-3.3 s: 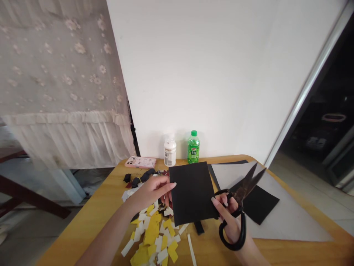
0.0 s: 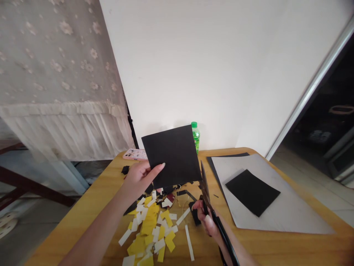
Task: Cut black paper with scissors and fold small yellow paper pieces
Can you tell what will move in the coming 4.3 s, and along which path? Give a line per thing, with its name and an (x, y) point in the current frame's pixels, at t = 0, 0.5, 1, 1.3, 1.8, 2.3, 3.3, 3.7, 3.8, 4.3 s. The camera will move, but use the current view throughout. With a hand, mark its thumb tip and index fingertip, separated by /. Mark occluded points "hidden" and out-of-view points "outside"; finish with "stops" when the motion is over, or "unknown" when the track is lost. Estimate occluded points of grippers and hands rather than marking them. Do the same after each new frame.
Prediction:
black paper square: (172, 157) (172, 157) (172, 157) (172, 157) (173, 157) (173, 157) (176, 161) (176, 160) (176, 160) (178, 163)
large black-handled scissors: (209, 207) (210, 207) (210, 207) (209, 206) (210, 203) (211, 201) stops
left hand: (165, 165)/(159, 177) (167, 165)/(161, 177) (167, 166)/(161, 178) (167, 165)/(163, 176) (167, 165)/(163, 176) (168, 164)/(164, 176) (170, 167)/(168, 178) (172, 167)/(171, 175) (172, 168)/(170, 178) (175, 170)/(167, 182)
right hand: (200, 214)/(191, 210) (196, 204)/(194, 215) (206, 210)/(196, 214) (204, 210)/(196, 215) (204, 202)/(202, 214) (203, 200)/(203, 213) (202, 200)/(203, 215) (203, 199)/(207, 217) (203, 198)/(206, 217) (202, 198)/(211, 217)

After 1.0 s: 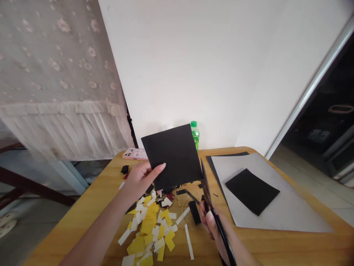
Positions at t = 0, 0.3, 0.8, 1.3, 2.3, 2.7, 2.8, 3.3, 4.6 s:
black paper square: (171, 157) (172, 156) (172, 157) (173, 156) (175, 160) (176, 159) (176, 159) (178, 162) (183, 167)
large black-handled scissors: (210, 206) (209, 205) (210, 202) (211, 201) (210, 200) (211, 200) (211, 200) (211, 199) (216, 200)
left hand: (166, 165)/(161, 177) (166, 165)/(162, 176) (167, 164)/(163, 175) (168, 163)/(163, 176) (170, 167)/(167, 177) (171, 166)/(171, 175) (171, 167)/(170, 177) (174, 169)/(167, 181) (178, 174)/(172, 185)
right hand: (205, 210)/(196, 213) (203, 209)/(196, 214) (204, 201)/(201, 213) (203, 199)/(203, 212) (202, 199)/(202, 214) (202, 198)/(206, 216) (203, 197)/(205, 216) (202, 198)/(211, 216) (208, 195)/(210, 216)

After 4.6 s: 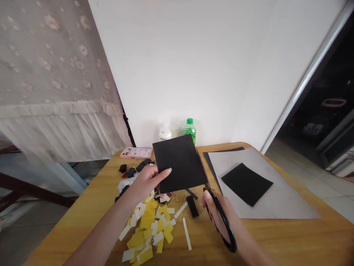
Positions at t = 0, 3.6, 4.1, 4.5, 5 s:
black paper square: (179, 163) (242, 246) (256, 246) (240, 213) (235, 213)
large black-handled scissors: (211, 194) outside outside (327, 262) (278, 215)
left hand: (174, 170)/(168, 181) outside outside (255, 228)/(232, 238) (190, 200)/(179, 209)
right hand: (202, 189)/(205, 209) outside/(260, 264) unknown

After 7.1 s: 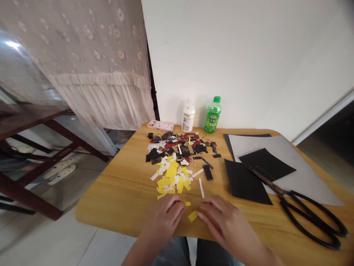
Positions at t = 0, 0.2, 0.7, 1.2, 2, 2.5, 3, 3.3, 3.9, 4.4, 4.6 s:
small yellow paper piece: (188, 204) (192, 207) (193, 213) (193, 216) (194, 215) (194, 215) (194, 215) (194, 216) (193, 218) (195, 220) (195, 221)
small yellow paper piece: (161, 197) (161, 197) (161, 197) (161, 197) (161, 197) (165, 197) (170, 200) (195, 216) (194, 216) (195, 219) (196, 220)
left hand: (183, 206)/(184, 208) (189, 214)/(190, 216) (191, 219)/(194, 224) (187, 216)/(191, 217) (159, 197)/(158, 192) (161, 199)/(162, 197) (167, 202)/(168, 202) (188, 219)/(193, 216) (185, 217)/(189, 209) (187, 223)/(193, 218) (187, 222)/(193, 220)
right hand: (204, 212)/(198, 213) (213, 215)/(205, 215) (210, 222)/(199, 218) (204, 214)/(197, 214) (207, 217)/(201, 215) (215, 210)/(212, 212) (216, 209)/(212, 211) (215, 208)/(212, 211) (202, 213)/(200, 210) (204, 217)/(200, 218) (206, 219)/(200, 220)

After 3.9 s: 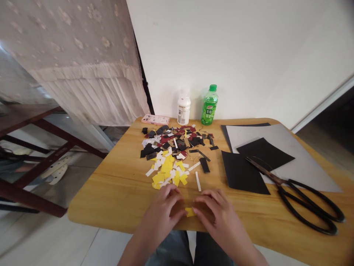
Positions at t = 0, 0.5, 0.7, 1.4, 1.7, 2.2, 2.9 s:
left hand: (181, 211)/(185, 204) (184, 217)/(190, 212) (183, 217)/(189, 214) (185, 218)/(189, 214) (185, 217)/(190, 217) (181, 215)/(184, 218) (174, 206)/(177, 198)
right hand: (199, 207)/(196, 204) (200, 211)/(196, 212) (203, 213)/(197, 214) (204, 215)/(197, 213) (204, 217)/(197, 217) (203, 220)/(196, 216) (202, 211)/(196, 217)

